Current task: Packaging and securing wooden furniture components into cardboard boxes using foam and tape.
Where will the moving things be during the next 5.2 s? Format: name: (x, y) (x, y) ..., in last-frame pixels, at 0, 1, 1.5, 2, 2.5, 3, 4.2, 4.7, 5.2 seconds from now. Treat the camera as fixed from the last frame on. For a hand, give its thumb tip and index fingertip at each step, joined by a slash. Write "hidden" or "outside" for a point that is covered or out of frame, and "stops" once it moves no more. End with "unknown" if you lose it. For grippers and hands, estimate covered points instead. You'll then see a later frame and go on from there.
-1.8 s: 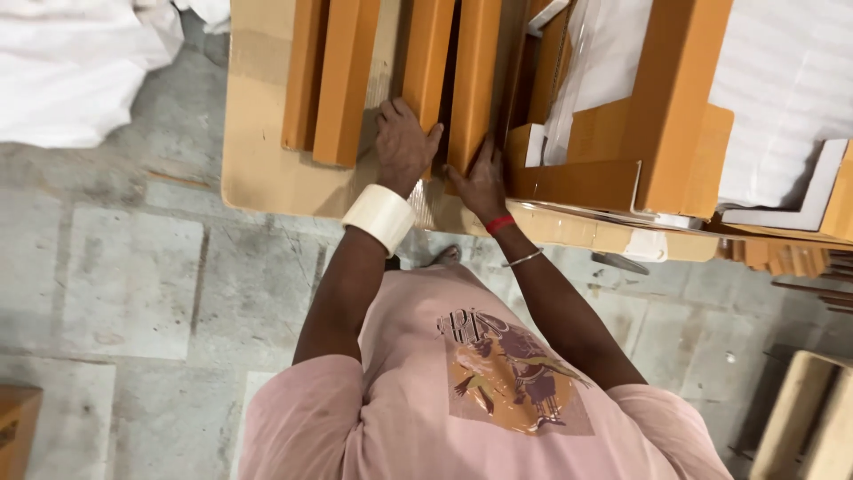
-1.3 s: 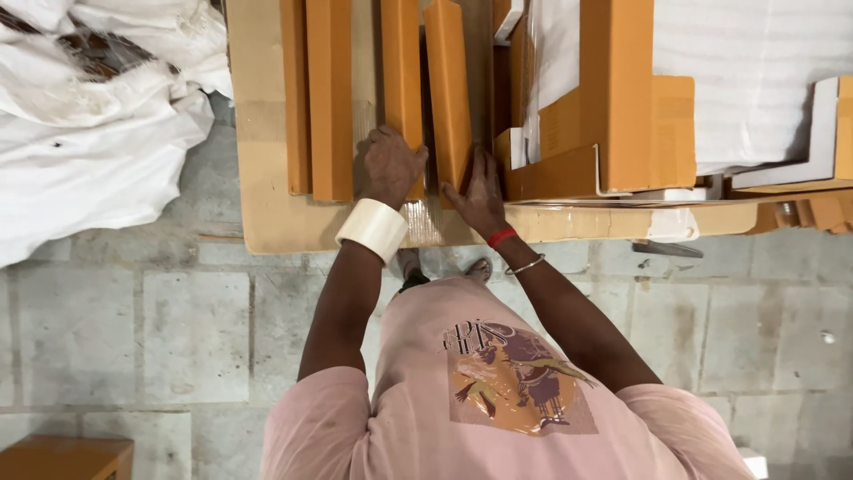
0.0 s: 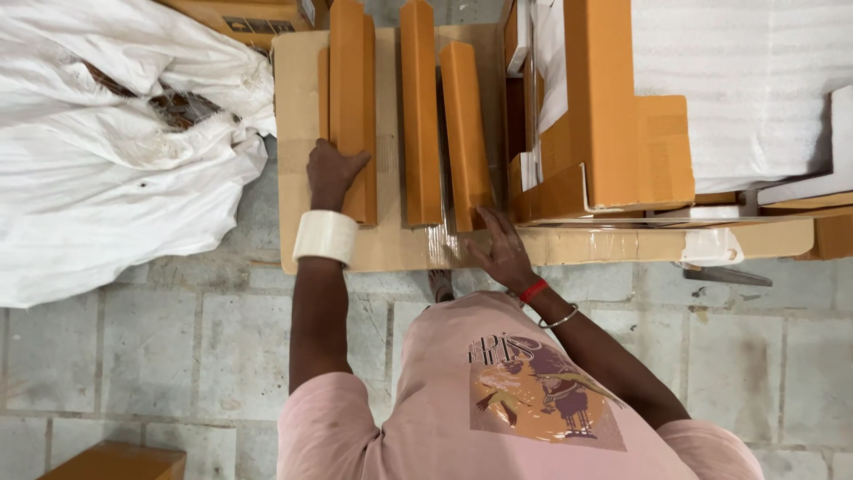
orange cardboard edge protector: (349, 100) outside (713, 279) (631, 215) (638, 218) (820, 236) outside outside outside
roll of clear packing tape: (325, 237) (540, 21) (493, 294) (447, 315) (460, 307) (515, 356) (571, 357) (558, 358) (766, 258)
left hand: (368, 157)/(327, 147) outside (617, 288)/(644, 241) (522, 227)/(505, 202) (533, 221)/(514, 191) (600, 234)/(587, 189) (640, 200)/(620, 153) (632, 198)/(624, 157) outside
right hand: (469, 241)/(481, 203) (584, 290)/(592, 267) (706, 278)/(700, 277) (642, 205)/(633, 210) (642, 207)/(634, 211) (796, 242)/(799, 223) outside outside outside

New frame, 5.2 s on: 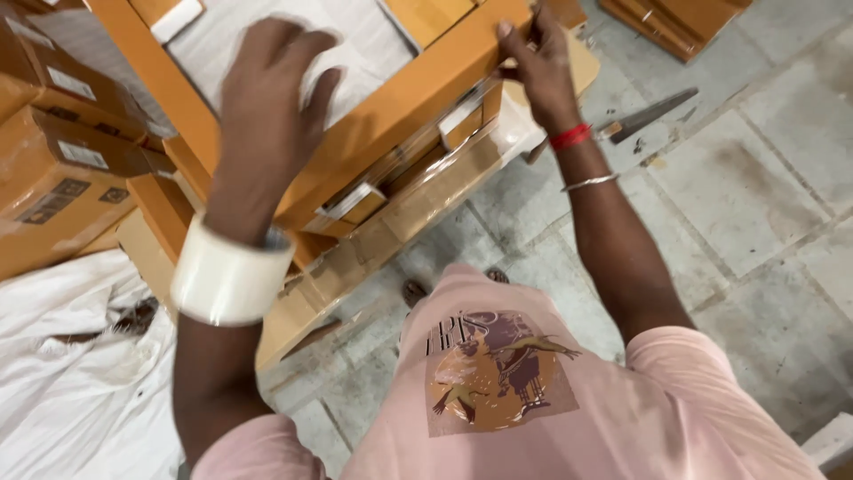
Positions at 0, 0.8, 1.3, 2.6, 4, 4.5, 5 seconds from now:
orange cardboard edge protector: (407, 104) (410, 115) (392, 108) (408, 98) (389, 138) (375, 118) (397, 96)
roll of clear packing tape: (231, 272) (350, 66) (307, 140) (287, 344) (283, 343) (283, 344) (255, 248)
left hand: (334, 76)/(330, 50) outside (429, 14)/outside (266, 210)/(245, 196) (211, 235)/(214, 208) (207, 221)/(210, 200) (268, 164)/(272, 138)
right hand: (504, 23)/(508, 6) (508, 34)/(500, 31) (475, 26)/outside outside (463, 3)/outside (416, 100)/(420, 57) (292, 285)/(266, 238)

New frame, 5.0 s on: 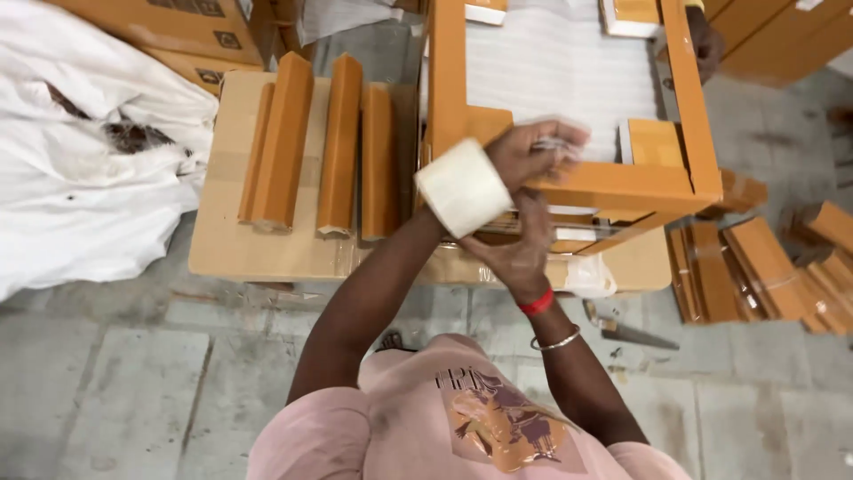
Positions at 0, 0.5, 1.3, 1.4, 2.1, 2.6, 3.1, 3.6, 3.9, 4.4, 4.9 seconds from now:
roll of clear packing tape: (464, 188) (439, 197) (427, 227) (426, 225) (432, 215) (434, 211) (544, 225) (691, 184) (708, 171) (714, 159) (685, 158)
left hand: (558, 145)/(576, 132) (425, 200)/(415, 178) (372, 116)/(362, 111) (381, 115)/(369, 110) (390, 135)/(392, 95) (383, 142)/(402, 106) (384, 144)/(403, 131) (350, 151)/(373, 148) (344, 162)/(372, 147) (343, 202)/(373, 189) (550, 200)/(475, 206)
right hand: (453, 239)/(493, 190) (435, 241)/(470, 194) (406, 260)/(424, 241) (403, 257)/(419, 240) (411, 246)/(427, 236) (420, 250)/(429, 227) (538, 268)/(538, 244) (675, 225)/(698, 211) (706, 215)/(733, 197) (720, 199)/(740, 179) (688, 206)/(706, 180)

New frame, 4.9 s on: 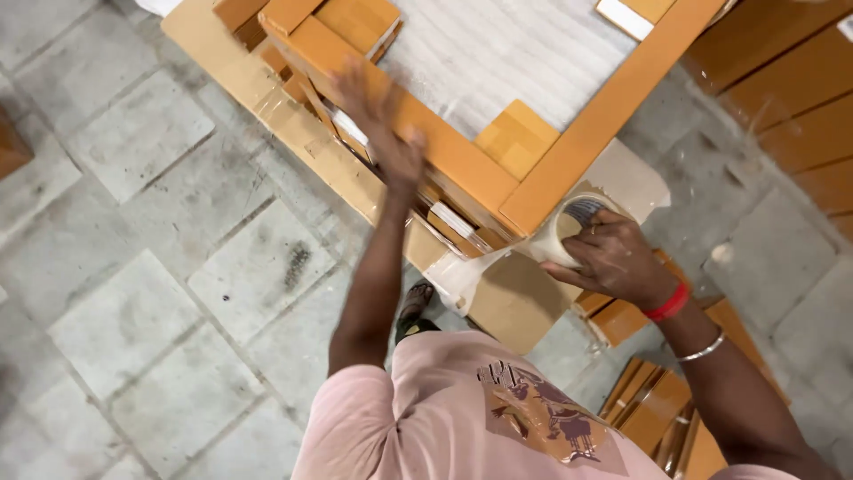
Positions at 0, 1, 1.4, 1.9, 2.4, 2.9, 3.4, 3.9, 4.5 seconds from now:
roll of clear packing tape: (577, 228) (668, 167) (742, 72) (740, 42) (712, 38) outside hidden hidden outside
left hand: (407, 126)/(346, 76) (516, 235)/(523, 201) (522, 231)/(529, 201) (529, 228)/(537, 200) (534, 221)/(543, 194) (527, 218)/(536, 191) (521, 218)/(530, 191) (483, 175)/(480, 134) (325, 18)/(337, 19)
right hand: (545, 271)/(581, 265) (661, 222)/(661, 191) (733, 123)/(728, 74) (732, 90)/(740, 41) (713, 65)/(733, 22) (741, 1)/outside (715, 53)/(734, 19) (484, 188)/(498, 142) (522, 191)/(532, 174)

